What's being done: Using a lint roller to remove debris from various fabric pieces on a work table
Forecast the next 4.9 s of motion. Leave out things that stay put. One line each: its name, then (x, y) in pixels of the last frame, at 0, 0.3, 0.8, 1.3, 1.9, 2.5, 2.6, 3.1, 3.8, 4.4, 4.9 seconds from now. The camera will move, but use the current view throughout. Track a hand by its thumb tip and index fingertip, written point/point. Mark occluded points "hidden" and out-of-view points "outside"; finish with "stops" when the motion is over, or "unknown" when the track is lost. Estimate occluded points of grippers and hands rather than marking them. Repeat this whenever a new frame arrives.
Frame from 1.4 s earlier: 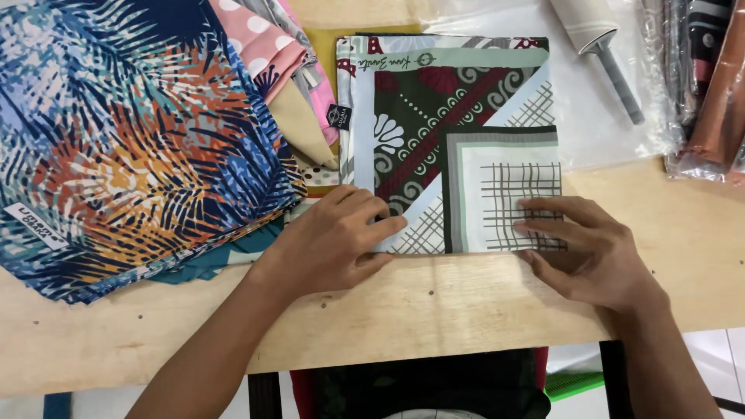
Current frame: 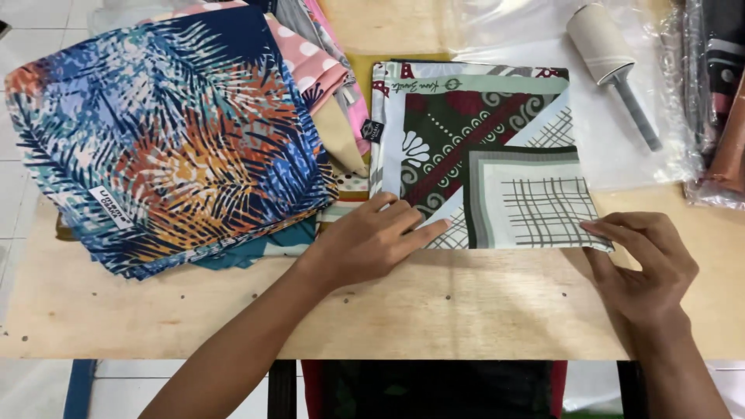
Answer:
folded green and white patterned scarf: (480, 157) (478, 159) (518, 133) (535, 227) (453, 220) (449, 217) stops
lint roller with gray handle: (612, 70) (612, 70) (612, 70) (612, 70) (612, 70) (612, 70) (612, 70) (612, 70) (573, 70) (538, 167) (581, 168)
left hand: (408, 225)/(444, 220) (410, 226)/(444, 224) (398, 135)/(413, 124) (427, 20)/outside (382, 140)/(376, 120) (375, 114)/(372, 119) (373, 108)/(372, 111) (406, 132)/(408, 96) (415, 183)/(419, 140) (412, 181)/(404, 129) (412, 184)/(401, 130)
right hand: (597, 231)/(591, 224) (592, 228)/(595, 226) (661, 143)/(664, 134) outside (530, 137)/(528, 122) (532, 129)/(536, 129) (534, 125)/(540, 125) (530, 126)/(528, 105) (568, 101)/(598, 70) (551, 224)/(563, 215) (586, 211)/(609, 197)

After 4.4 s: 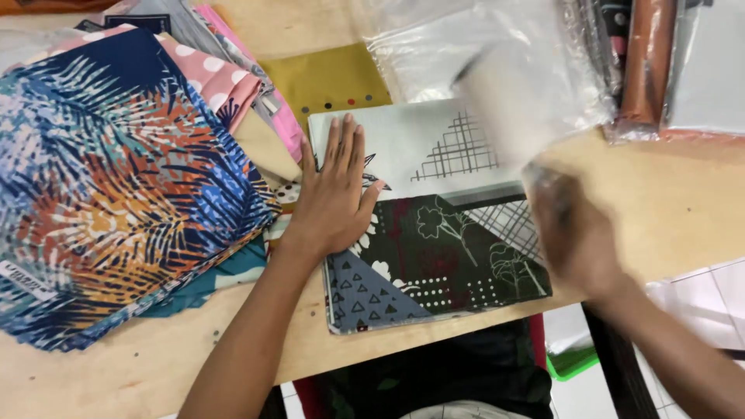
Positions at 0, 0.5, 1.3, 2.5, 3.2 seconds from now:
lint roller with gray handle: (518, 140) (562, 119) (524, 126) (438, 247) (514, 316)
left hand: (383, 181)/(361, 126) (383, 183)/(357, 128) (374, 176)/(354, 128) (344, 157)/(353, 130) (350, 152)/(352, 119)
right hand: (536, 195)/(546, 183) (567, 173)/(586, 153) (535, 161)/(547, 138) (452, 257)/(460, 233) (540, 338)/(542, 305)

